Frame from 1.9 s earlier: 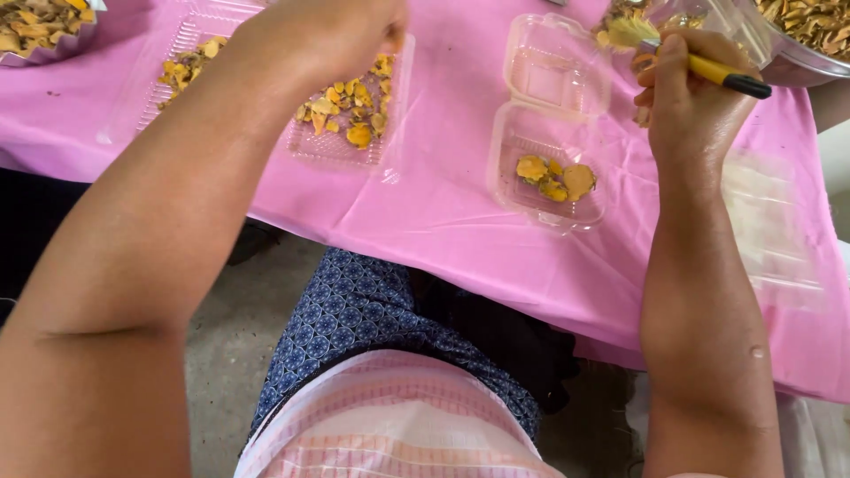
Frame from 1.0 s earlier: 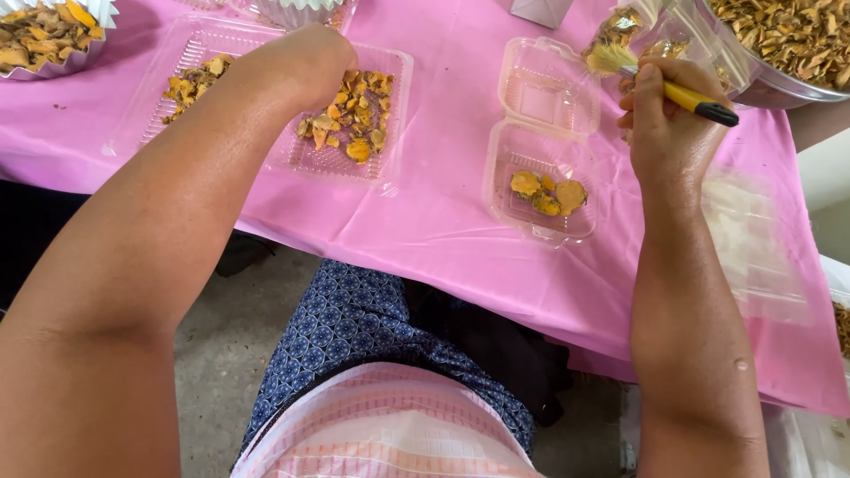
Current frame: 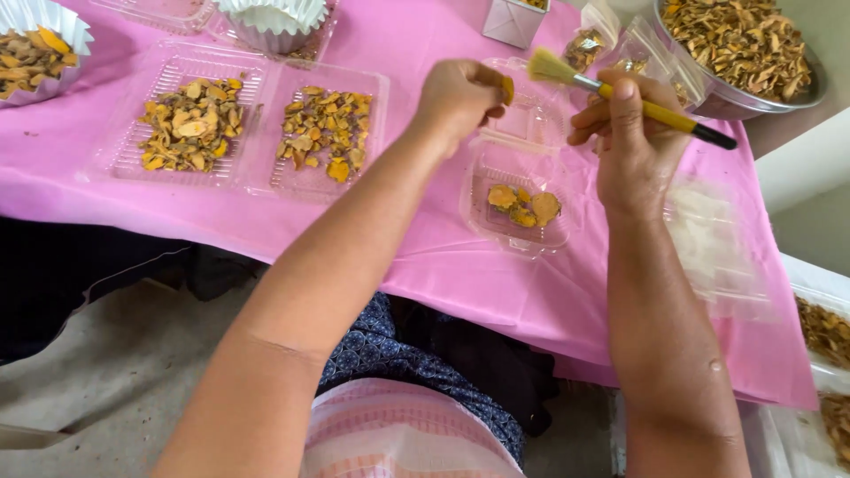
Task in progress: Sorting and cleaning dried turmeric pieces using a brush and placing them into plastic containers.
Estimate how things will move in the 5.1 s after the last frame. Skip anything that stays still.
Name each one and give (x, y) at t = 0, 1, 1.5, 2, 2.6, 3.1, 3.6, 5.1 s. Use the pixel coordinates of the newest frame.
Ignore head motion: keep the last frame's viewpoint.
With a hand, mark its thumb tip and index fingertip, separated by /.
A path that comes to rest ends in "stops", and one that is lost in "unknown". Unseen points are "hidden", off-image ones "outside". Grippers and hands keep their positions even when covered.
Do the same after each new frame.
yellow-handled brush: (630, 102) (631, 99) (633, 108) (653, 99) (640, 98) (633, 100) (631, 102) (624, 100)
small oval turmeric slice: (507, 89) (519, 95) (535, 99) (536, 162) (533, 202) stops
large orange turmeric slice: (339, 170) (339, 170) (339, 170) (339, 170) (339, 170) (340, 160) hidden (514, 90)
left hand: (502, 96)/(507, 87) (516, 96)/(519, 91) (531, 98)/(538, 97) (534, 161)/(538, 172) (301, 118)/(331, 131) (314, 151)/(328, 157) (296, 109)/(313, 127) (504, 95)/(482, 50)
right hand: (624, 84)/(602, 77) (621, 76)/(599, 79) (611, 96)/(597, 104) (634, 85)/(614, 93) (620, 84)/(602, 93) (611, 84)/(594, 95) (612, 87)/(590, 93) (611, 80)/(598, 80)

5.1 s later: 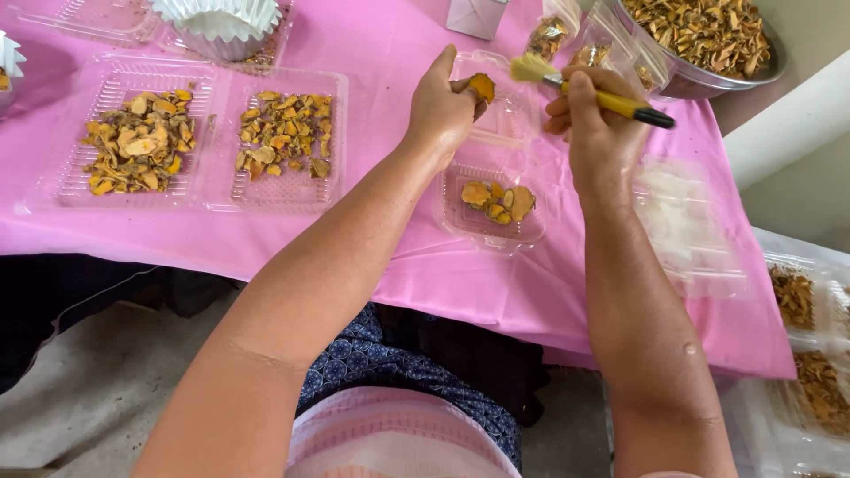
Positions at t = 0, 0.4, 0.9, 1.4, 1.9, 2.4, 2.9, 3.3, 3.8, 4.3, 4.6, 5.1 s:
yellow-handled brush: (591, 93) (593, 98) (569, 98) (586, 81) (587, 77) (617, 92) (590, 90) (616, 92) (618, 78) (613, 81) (595, 87) (597, 88)
large orange turmeric slice: (482, 88) (486, 90) (511, 88) (541, 85) (527, 85) (503, 68) (499, 70) (509, 72) (513, 134) (473, 201) stops
left hand: (473, 93)/(448, 48) (475, 97)/(447, 46) (520, 108)/(546, 33) (533, 96)/(510, 30) (521, 96)/(511, 45) (496, 82)/(483, 37) (489, 81)/(481, 43) (494, 82)/(490, 47) (516, 141)/(535, 135) (412, 109)/(368, 97) (271, 136)/(292, 138) (281, 131)/(301, 136)
right hand: (577, 74)/(564, 73) (579, 80)/(563, 81) (545, 92)/(544, 89) (547, 102)/(569, 71) (563, 85)/(564, 68) (613, 76)/(594, 79) (583, 74)/(574, 82) (609, 74)/(592, 70) (610, 59)/(596, 67) (601, 64)/(593, 71) (579, 66)/(572, 77) (579, 69)/(574, 77)

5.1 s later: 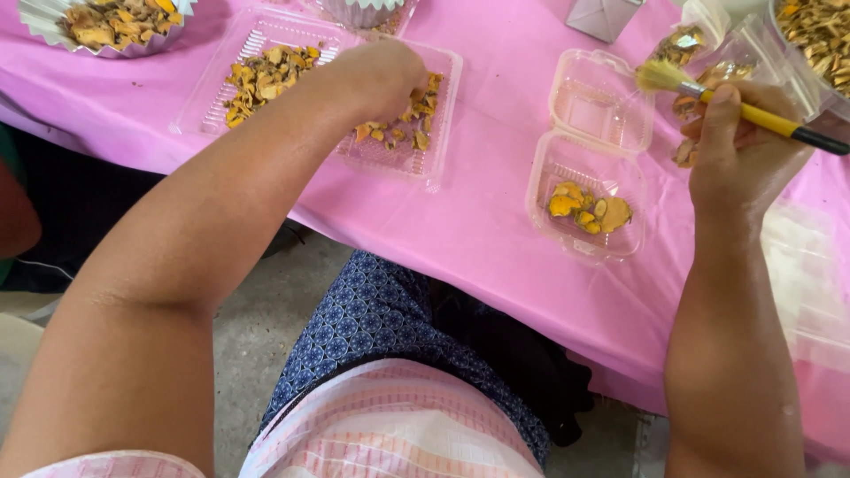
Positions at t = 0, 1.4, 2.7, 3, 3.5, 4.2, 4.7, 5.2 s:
yellow-handled brush: (738, 109) (734, 111) (770, 106) (739, 101) (692, 105) (710, 138) (713, 117) (747, 108)
thin turmeric sliver: hidden hidden (609, 91) (627, 91) (639, 119) (613, 84) (609, 72) hidden
left hand: (390, 103)/(406, 111) (379, 95)/(400, 80) (602, 86)/(597, 71) (615, 89)/(619, 60) (634, 121)/(638, 96) (605, 90)/(603, 96) (601, 84)/(599, 86) (591, 162)/(573, 176)
right hand: (723, 85)/(712, 93) (718, 87)/(710, 94) (760, 85)/(736, 80) (729, 82)/(720, 72) (648, 121)/(676, 92) (690, 132)/(681, 122) (695, 109)/(683, 102) (731, 95)/(718, 91)

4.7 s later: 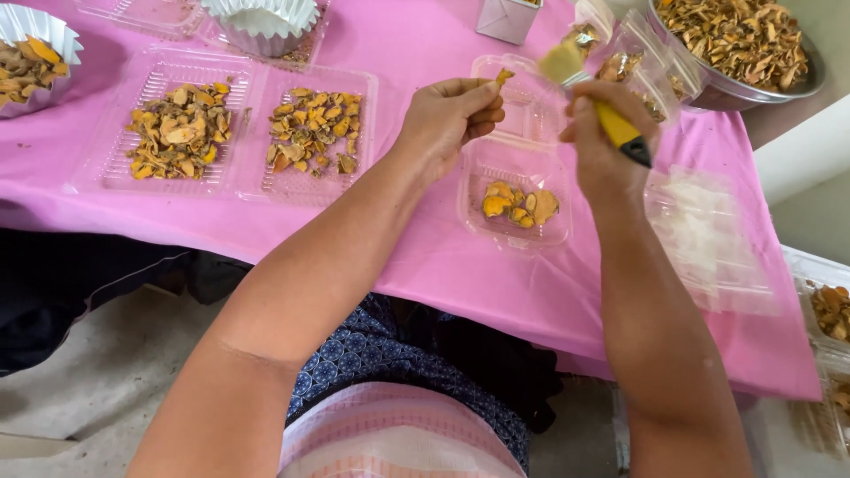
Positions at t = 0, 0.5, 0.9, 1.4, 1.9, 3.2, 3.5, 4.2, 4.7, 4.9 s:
yellow-handled brush: (598, 106) (623, 95) (607, 98) (602, 104) (616, 100) (579, 112) (584, 113) (629, 92) (616, 94) (615, 96)
narrow dried turmeric piece: hidden hidden hidden (364, 95) (496, 83) (491, 96) hidden hidden hidden hidden
left hand: (498, 87)/(498, 89) (505, 160)/(491, 176) (300, 102)/(312, 123) (347, 90)/(360, 101) (494, 85)/(491, 88) (493, 90)/(500, 87) (490, 87)/(494, 87) (441, 102)/(451, 103) (315, 95)/(329, 103) (315, 91)/(322, 97)
right hand: (582, 101)/(571, 96) (609, 86)/(597, 83) (596, 90)/(582, 90) (586, 97)/(573, 95) (598, 92)/(585, 90) (563, 110)/(553, 99) (574, 103)/(562, 96) (614, 81)/(604, 76) (602, 86)/(590, 80) (600, 85)/(591, 79)

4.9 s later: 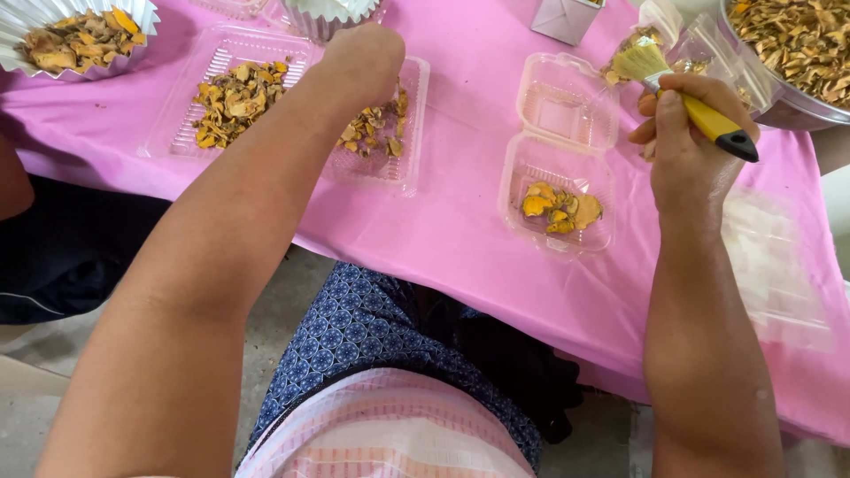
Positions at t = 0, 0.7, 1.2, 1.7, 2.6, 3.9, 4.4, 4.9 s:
yellow-handled brush: (685, 104) (675, 105) (671, 106) (672, 107) (665, 105) (664, 114) (695, 100) (690, 100)
curled dried turmeric piece: hidden (384, 42) (387, 43) (377, 28) (560, 86) (559, 88) (557, 95) hidden
left hand: (369, 78)/(375, 85) (384, 48)/(380, 45) (380, 49)/(377, 47) (375, 26)/(370, 35) (550, 87)/(556, 90) (552, 91)/(556, 93) (547, 96)/(549, 102) (576, 173)/(547, 178)
right hand: (669, 91)/(661, 84) (658, 94)/(650, 86) (655, 96)/(643, 88) (655, 95)/(643, 89) (647, 98)/(637, 91) (638, 99)/(628, 101) (681, 90)/(666, 88) (668, 85)/(659, 84)

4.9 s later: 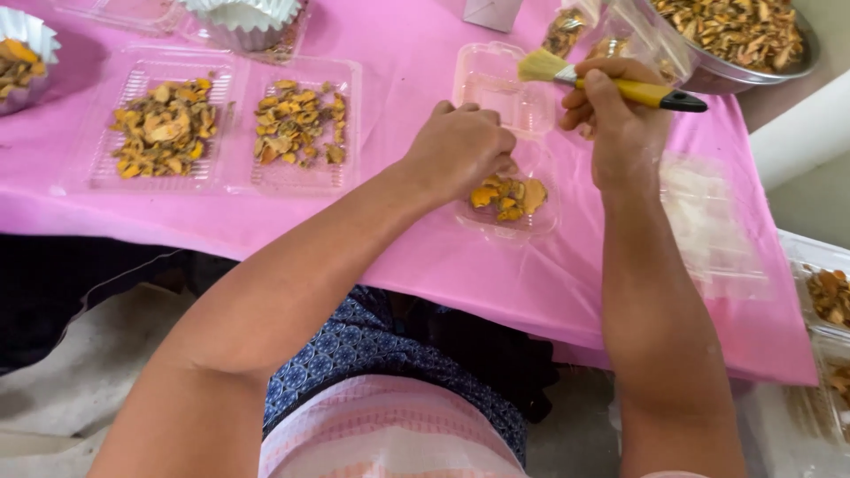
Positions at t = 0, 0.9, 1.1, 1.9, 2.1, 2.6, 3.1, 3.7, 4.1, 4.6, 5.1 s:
yellow-handled brush: (610, 84) (569, 103) (569, 102) (569, 97) (570, 103) (556, 104) (565, 90) (595, 99) (610, 84) (599, 88) (469, 171)
small orange turmeric chip: hidden hidden hidden (477, 89) (472, 77) (497, 93) (525, 110) (477, 78) hidden hidden hidden
left hand: (516, 164)/(490, 172) (286, 94)/(298, 107) (286, 92)/(318, 80) (472, 94)/(470, 94) (478, 87)/(476, 81) (508, 113)/(515, 112) (521, 105)/(525, 103) (470, 78)/(471, 83) (487, 179)/(498, 183) (270, 119)/(280, 132) (266, 153)/(284, 172)
right hand: (588, 71)/(580, 71) (552, 104)/(544, 90) (550, 103)/(544, 90) (550, 94)/(543, 81) (554, 102)/(540, 97) (531, 104)/(529, 93) (533, 102)/(547, 74) (586, 88)/(565, 92) (597, 72)/(585, 67) (583, 77)/(574, 72) (461, 211)/(444, 172)

